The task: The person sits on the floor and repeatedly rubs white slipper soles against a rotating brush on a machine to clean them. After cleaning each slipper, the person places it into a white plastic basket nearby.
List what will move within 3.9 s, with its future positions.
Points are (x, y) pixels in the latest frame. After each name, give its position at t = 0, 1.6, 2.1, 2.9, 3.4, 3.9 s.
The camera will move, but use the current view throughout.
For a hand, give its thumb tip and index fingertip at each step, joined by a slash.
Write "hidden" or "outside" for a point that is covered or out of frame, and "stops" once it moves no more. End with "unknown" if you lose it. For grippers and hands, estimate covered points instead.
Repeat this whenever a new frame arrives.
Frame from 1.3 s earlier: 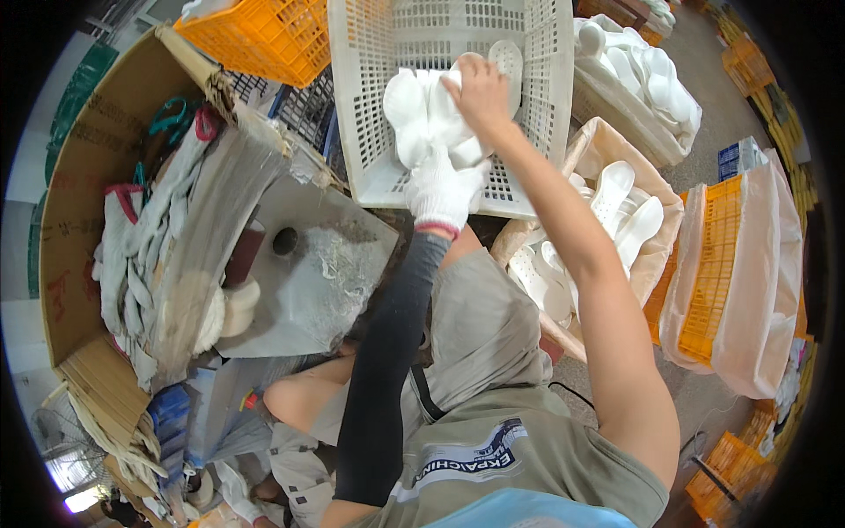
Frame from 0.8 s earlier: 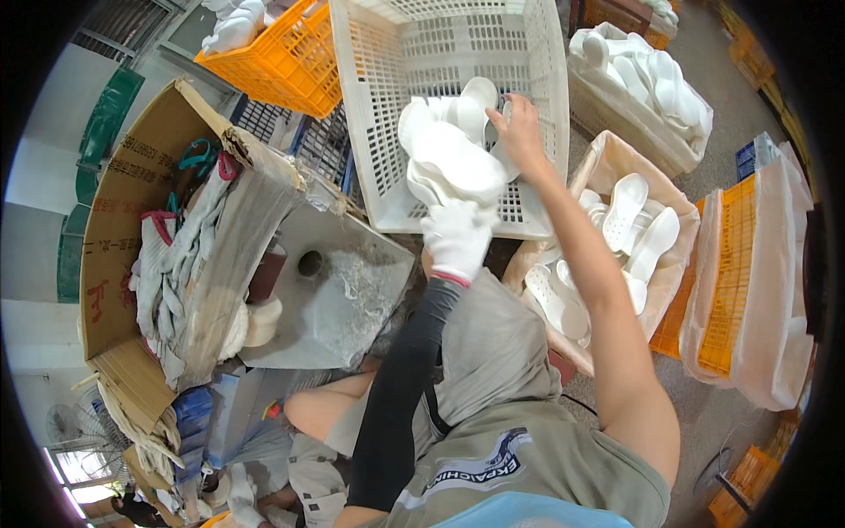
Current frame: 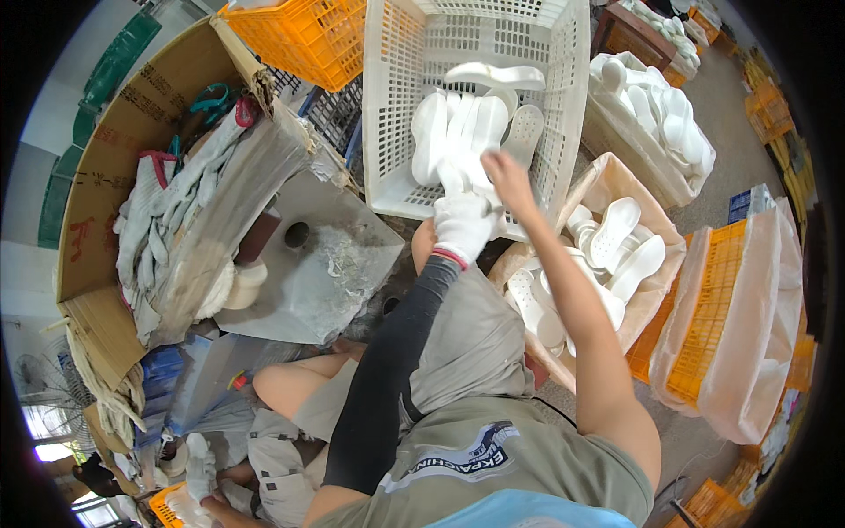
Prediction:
white slipper sole: (462, 178) (334, 286) (305, 246) (286, 301) (332, 286) (298, 271)
left hand: (483, 199)/(473, 197) (293, 259)/(298, 249) (286, 260)/(292, 257) (269, 292)/(272, 282) (297, 276)/(308, 262) (292, 265)/(306, 254)
right hand: (485, 165)/(487, 160) (301, 253)/(304, 225) (318, 254)/(311, 235) (290, 312)/(290, 300) (324, 339)/(323, 308) (302, 313)/(304, 290)

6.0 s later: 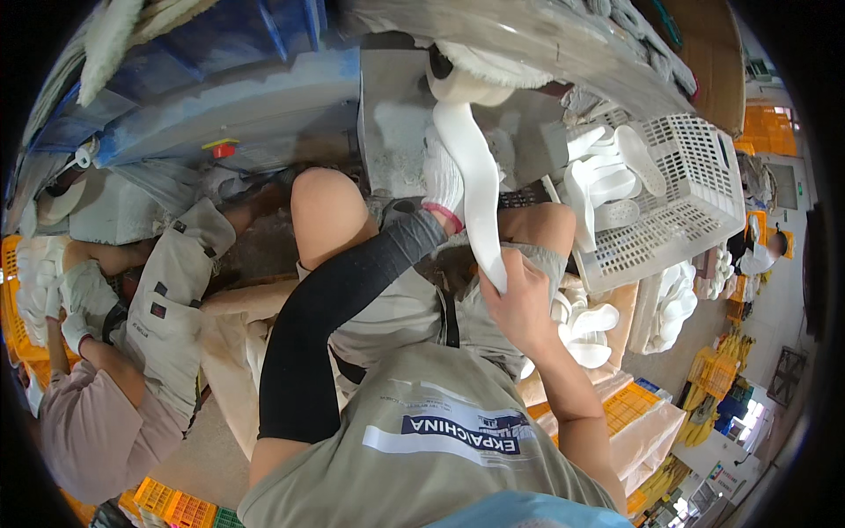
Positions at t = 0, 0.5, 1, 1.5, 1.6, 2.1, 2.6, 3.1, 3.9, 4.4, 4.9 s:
white slipper sole: (478, 189) (503, 161) (497, 161) (462, 124) (463, 124) (475, 113) (480, 188) (542, 223) hidden hidden hidden
white slipper sole: (581, 205) (581, 205) (581, 205) (581, 205) (581, 205) (581, 205) (581, 205) (580, 201) (491, 125) (460, 169) (464, 112)
left hand: (456, 138)/(478, 132) (480, 127)/(503, 125) (473, 113)/(492, 112) (420, 79)/(435, 81) (420, 84)/(437, 85) (442, 95)/(459, 93) (415, 99)/(445, 97) (518, 175)/(536, 178) (492, 103)/(499, 100) (481, 110)/(481, 103) (444, 97)/(441, 99)
right hand: (486, 249)/(496, 234) (511, 234)/(507, 212) (505, 218)/(499, 184) (461, 155)/(468, 148) (462, 154)/(469, 147) (469, 128)/(483, 120) (486, 219)/(500, 179) (605, 222)/(600, 209) (536, 163)/(565, 140) (515, 127)/(526, 109) (528, 148)/(532, 125)

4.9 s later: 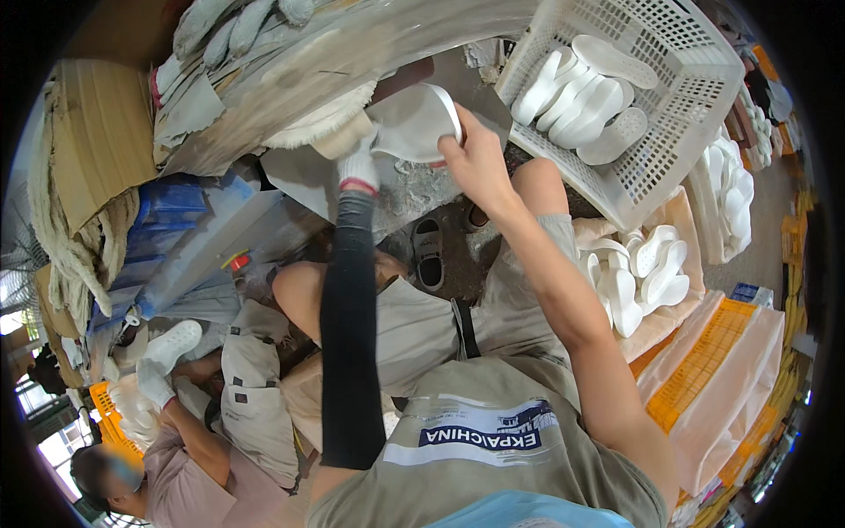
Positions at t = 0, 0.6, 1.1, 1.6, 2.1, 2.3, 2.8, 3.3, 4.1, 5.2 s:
white slipper sole: (413, 123) (443, 166) (421, 144) (403, 137) (430, 158) (422, 144) (432, 156) (425, 139) (444, 196) (601, 229)
left hand: (374, 128)/(378, 129) (420, 155)/(420, 148) (357, 152)/(381, 135) (376, 139)/(378, 139) (383, 162)/(397, 152) (377, 145)/(398, 135) unknown
right hand: (448, 137)/(445, 110) (467, 216)/(452, 185) (375, 199)/(395, 173) (370, 190)/(387, 168) (387, 215)/(407, 185) (401, 203)/(413, 172) (406, 201)/(398, 156) (412, 178)/(419, 156) (454, 251)/(461, 206) (602, 195)/(595, 174)

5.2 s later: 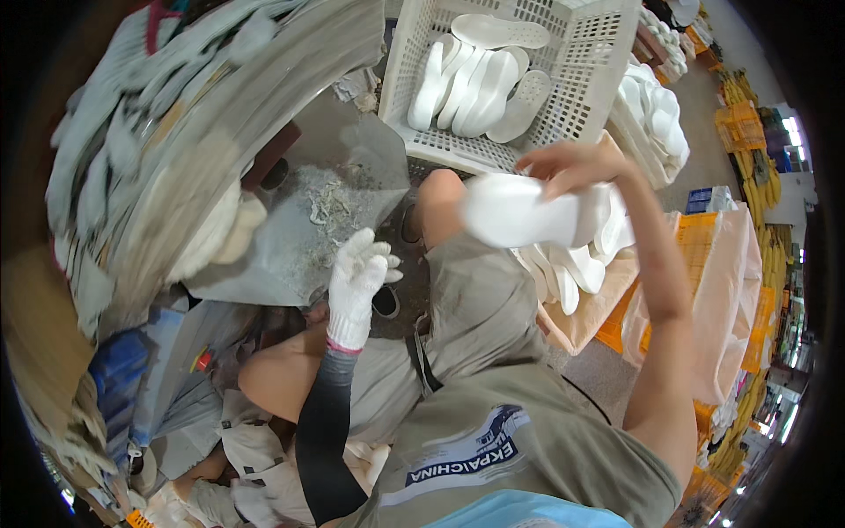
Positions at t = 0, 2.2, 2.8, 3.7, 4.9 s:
white slipper sole: hidden (398, 263) (322, 164) (307, 178) (328, 179)
left hand: (373, 260)/(370, 238) (372, 281)/(340, 253) (324, 170)/(312, 161) (273, 179)/(281, 171) (301, 187)/(317, 160)
right hand: (515, 187)/(504, 162) (380, 251)/(386, 253) (335, 191)/(354, 139) (342, 192)/(337, 159) (366, 210)/(381, 153)

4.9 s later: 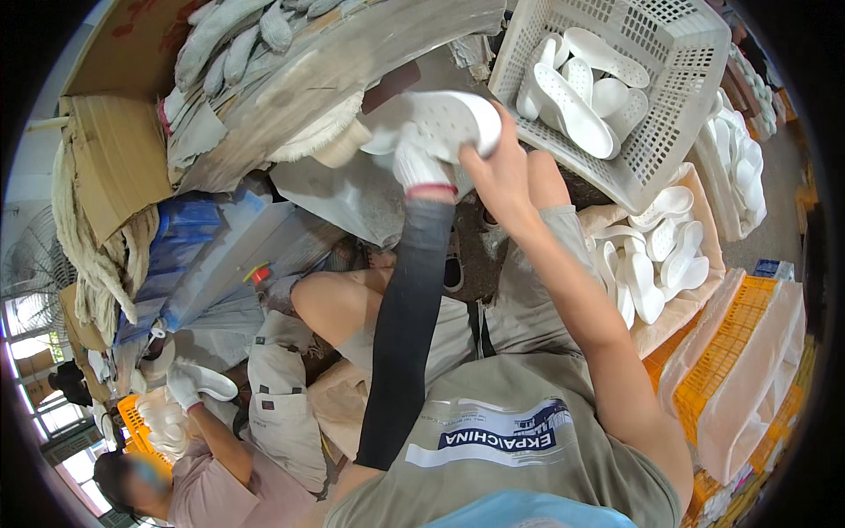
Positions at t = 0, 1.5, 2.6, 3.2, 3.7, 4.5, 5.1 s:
white slipper sole: (438, 125) (385, 152) (421, 173) (385, 157) (403, 165) (436, 201) (479, 214)
left hand: (409, 129)/(428, 111) (352, 150)/(365, 139) (374, 159)/(394, 134) (353, 154)/(367, 135) (379, 158)/(392, 144) (350, 169)/(365, 153) (462, 199)/(440, 160)
right hand: (470, 155)/(491, 113) (380, 179)/(396, 164) (440, 218)/(439, 189) (378, 177)/(387, 167) (410, 200)/(414, 189) (488, 244)/(479, 203) (483, 172)/(472, 165)

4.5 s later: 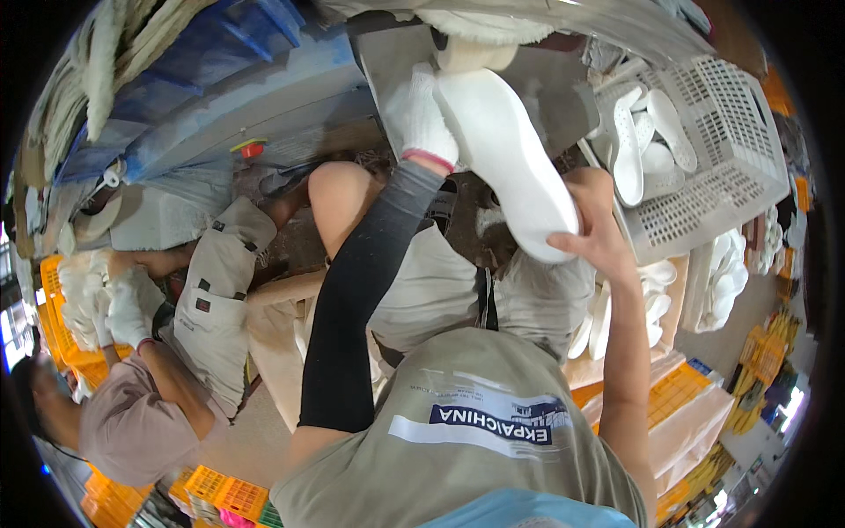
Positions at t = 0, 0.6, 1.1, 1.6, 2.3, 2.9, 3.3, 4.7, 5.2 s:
white slipper sole: (512, 161) (538, 195) (676, 236) hidden hidden hidden hidden hidden hidden
white slipper sole: (627, 148) (627, 148) (627, 148) (631, 152) (492, 109) (527, 81) (532, 132) (551, 130) (504, 105)
left hand: (434, 82)/(455, 77) (530, 173)/(526, 127) (527, 176)/(531, 145) (521, 158)/(516, 154) (483, 112)/(486, 96) (487, 54)/(499, 53) (500, 76)/(493, 63) (509, 105)/(523, 95) (464, 75)/(481, 73)
right hand: (549, 228)/(548, 186) (570, 162)/(552, 149) (651, 246)/(675, 244) (637, 181)/(643, 186) (501, 149)/(496, 131) (543, 105)/(566, 88) (550, 112)/(567, 85) (585, 185)/(613, 148) (523, 144)/(556, 112)

